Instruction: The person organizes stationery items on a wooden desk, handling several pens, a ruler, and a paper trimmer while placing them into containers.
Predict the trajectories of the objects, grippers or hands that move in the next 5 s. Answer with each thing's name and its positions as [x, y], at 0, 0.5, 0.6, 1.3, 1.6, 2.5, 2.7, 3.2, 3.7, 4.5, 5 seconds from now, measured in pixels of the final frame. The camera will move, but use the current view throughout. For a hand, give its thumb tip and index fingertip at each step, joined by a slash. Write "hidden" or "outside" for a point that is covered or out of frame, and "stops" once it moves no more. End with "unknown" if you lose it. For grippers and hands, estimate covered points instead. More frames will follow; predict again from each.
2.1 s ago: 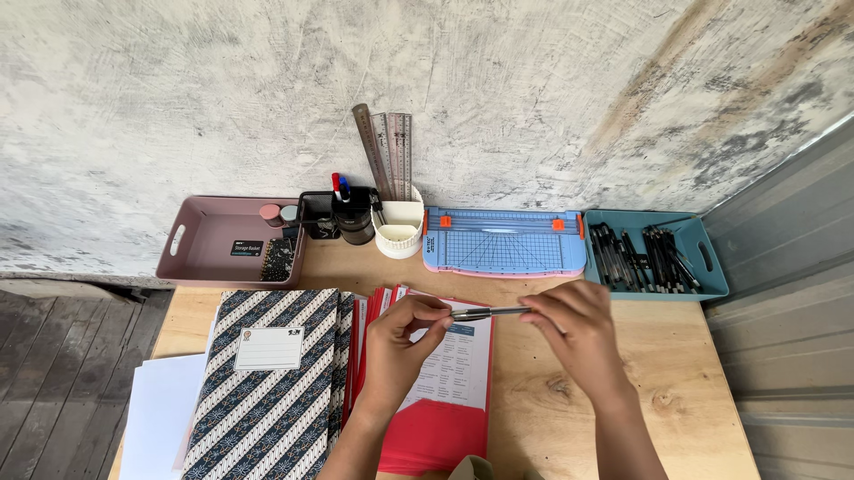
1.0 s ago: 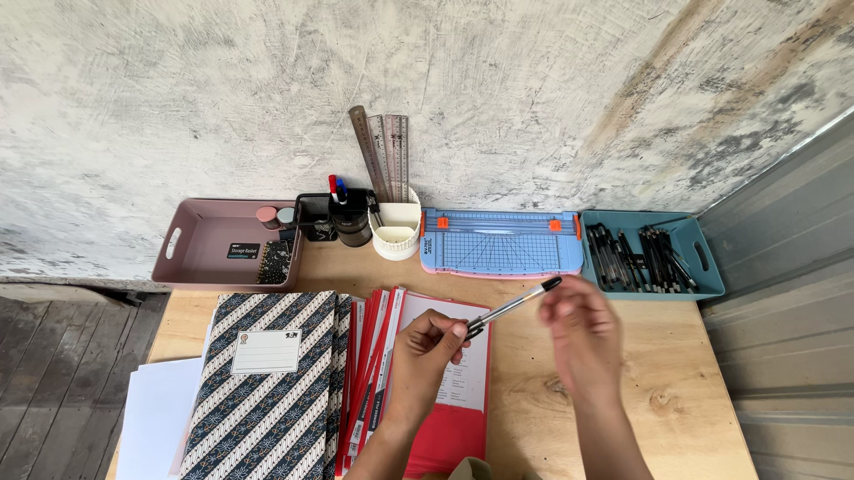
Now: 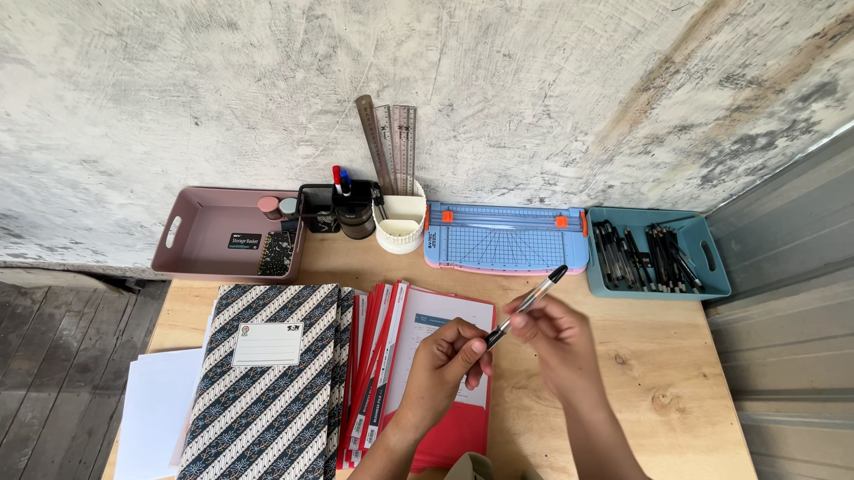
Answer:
black capped pen with clear barrel: [523, 307] [509, 304] [510, 302] [497, 306] [508, 292] [487, 305] [467, 299] [423, 275] [409, 259] [388, 193] [377, 193]
left hand: [481, 339]/[486, 346] [470, 322]/[492, 344] [473, 326]/[487, 332] [475, 335]/[486, 327] [478, 345]/[480, 335] [452, 342]/[449, 324] [425, 319]/[426, 304] [428, 279]/[428, 258] [417, 294]/[427, 283] [383, 293]/[393, 293] [370, 265]/[379, 263]
right hand: [514, 320]/[511, 308] [507, 322]/[502, 300] [502, 319]/[498, 304] [492, 329]/[485, 311] [498, 315]/[493, 305] [536, 285]/[532, 276] [529, 290]/[527, 281] [445, 330]/[453, 321] [435, 311]/[439, 306] [400, 179]/[406, 173] [382, 187]/[387, 178]

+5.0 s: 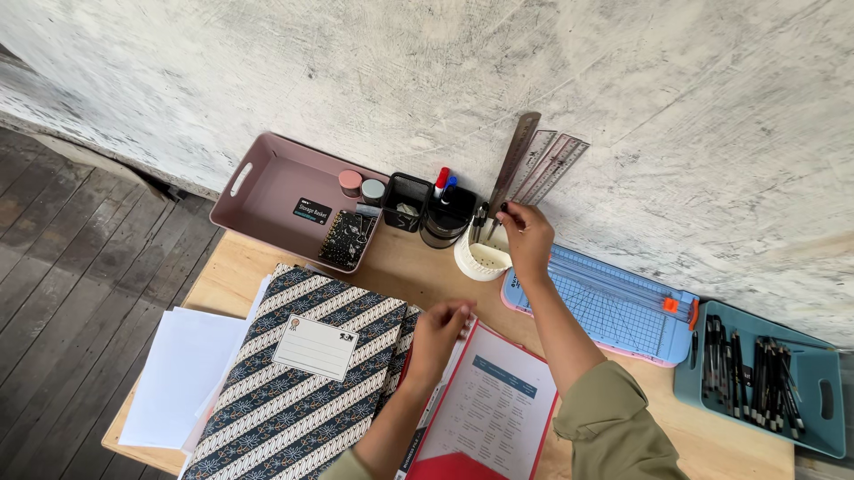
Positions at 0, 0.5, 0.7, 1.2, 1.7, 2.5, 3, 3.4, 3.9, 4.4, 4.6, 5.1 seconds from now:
black capped pen with clear barrel: hidden hidden hidden hidden hidden hidden [687, 346] [726, 363] outside outside outside outside
left hand: [466, 308]/[475, 307] [480, 222]/[483, 201] [481, 211]/[483, 194] [484, 211]/[484, 198] [528, 299]/[531, 290] [744, 463]/[731, 435] [734, 470]/[724, 448] [718, 450]/[713, 432] outside outside outside outside
right hand: [500, 214]/[509, 205] [495, 218]/[500, 209] [493, 218]/[499, 212] [492, 220]/[499, 210] [544, 295]/[550, 288] [697, 379]/[698, 375] [675, 366]/[675, 364] [715, 388]/[720, 380] outside outside outside [583, 471]/[581, 439]

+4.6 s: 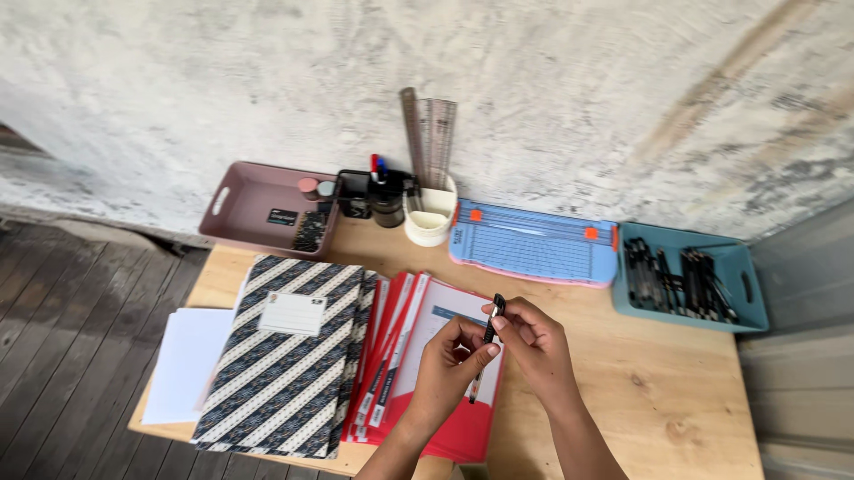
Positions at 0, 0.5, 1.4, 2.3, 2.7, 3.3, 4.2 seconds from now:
black capped pen with clear barrel: [487, 345] [429, 322] [431, 316] [408, 303] [422, 303] [428, 301] [454, 299]
left hand: [494, 348]/[484, 345] [431, 345]/[434, 339] [426, 335]/[431, 320] [383, 282]/[400, 281] [414, 301]/[417, 298] [401, 294]/[406, 291] [429, 325]/[418, 318]
right hand: [497, 320]/[487, 311] [440, 292]/[440, 276] [435, 303]/[431, 297] [441, 353]/[434, 343] [422, 331]/[430, 307] [493, 324]/[490, 309] [458, 306]/[466, 283]

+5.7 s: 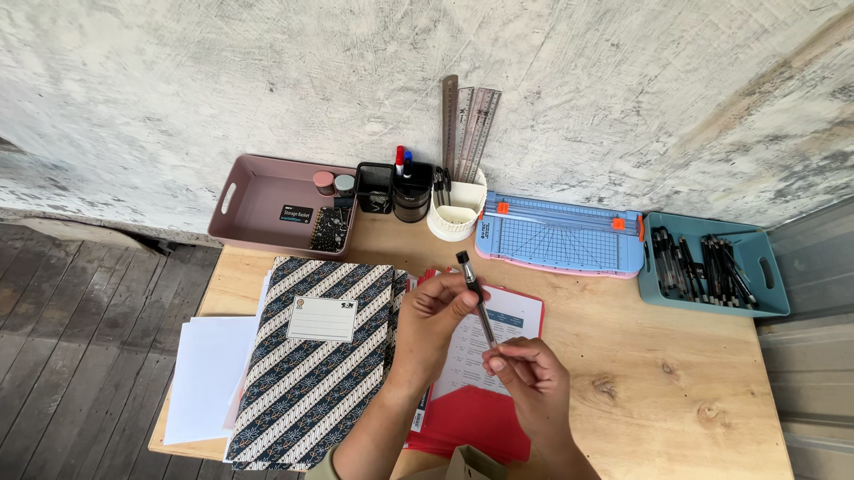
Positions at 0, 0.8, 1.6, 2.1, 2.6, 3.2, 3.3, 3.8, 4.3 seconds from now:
black capped pen with clear barrel: [479, 303] [486, 269] [467, 181] [445, 180] [431, 176] [434, 178] stops
left hand: [475, 296]/[478, 282] [484, 308]/[476, 299] [433, 291]/[444, 296] [449, 354]/[457, 354] [412, 193]/[413, 181] [428, 176]/[432, 157] [429, 176]/[432, 158] [435, 170]/[431, 163] [428, 169]/[431, 158]
right hand: [498, 362]/[501, 351] [494, 248]/[491, 239] [477, 164]/[485, 141] [446, 163]/[450, 149] [434, 163]/[437, 149] [435, 176]/[435, 163] [436, 176]/[437, 161] [439, 175]/[443, 165] [447, 185]/[447, 171]

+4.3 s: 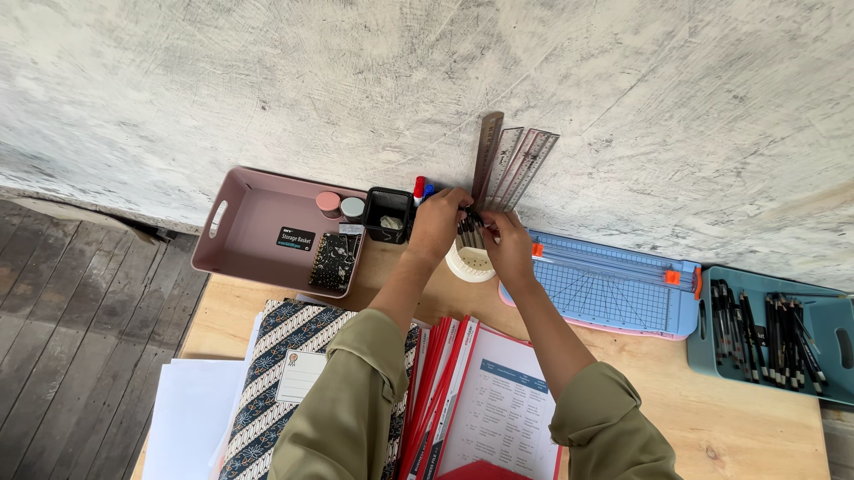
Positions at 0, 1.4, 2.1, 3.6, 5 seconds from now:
left hand: [461, 212]/[466, 200] [462, 246]/[447, 206] [467, 221]/[467, 204] [549, 385]/[546, 358] [730, 403]/[721, 382]
right hand: [482, 230]/[484, 215] [475, 230]/[477, 218] [475, 228]/[481, 221] [577, 358]/[578, 350] [697, 343]/[702, 348]

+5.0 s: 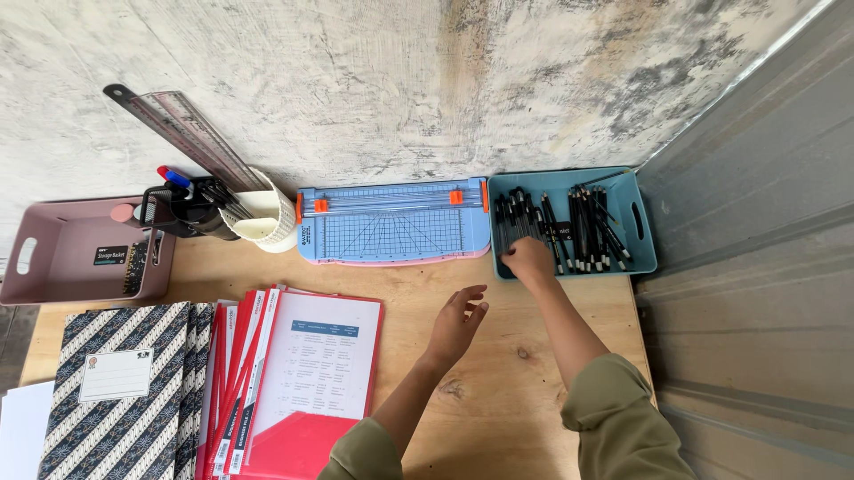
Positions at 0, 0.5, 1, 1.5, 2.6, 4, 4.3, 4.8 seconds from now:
black capped pen with clear barrel: [508, 229] [460, 300] [377, 414] [253, 428] [103, 428] [153, 413] [141, 395] [159, 356]
left hand: [485, 304]/[483, 287] [460, 292]/[465, 277] [390, 410]/[376, 398] [257, 454]/[264, 446] [84, 420]/[112, 402] [159, 449]/[187, 419] [156, 426]/[184, 385] [153, 398]/[164, 388]
right hand: [500, 255]/[511, 258] [469, 351]/[473, 347] [370, 402]/[376, 387] [233, 429]/[237, 410] [207, 467]/[207, 457] [112, 365]/[123, 346] [96, 344]/[115, 321] [153, 381]/[159, 374]

